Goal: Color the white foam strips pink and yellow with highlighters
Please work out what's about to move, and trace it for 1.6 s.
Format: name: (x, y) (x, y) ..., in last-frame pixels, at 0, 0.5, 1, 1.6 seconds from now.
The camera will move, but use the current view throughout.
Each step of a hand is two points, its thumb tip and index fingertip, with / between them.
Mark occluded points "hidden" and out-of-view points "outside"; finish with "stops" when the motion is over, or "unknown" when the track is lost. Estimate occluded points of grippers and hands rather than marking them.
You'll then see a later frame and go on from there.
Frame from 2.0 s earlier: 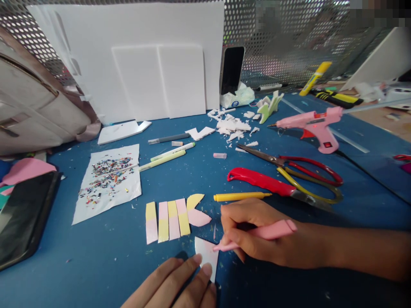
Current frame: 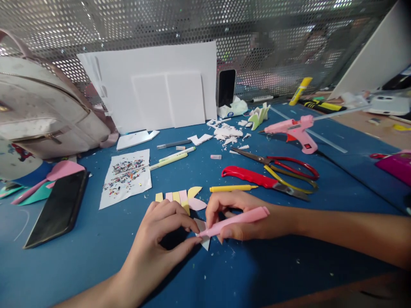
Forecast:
pink highlighter: (234, 222) (235, 221) (235, 220) (240, 203)
right hand: (217, 240)/(210, 231) (217, 238)/(211, 229) (217, 237)/(211, 228) (219, 203)/(217, 207)

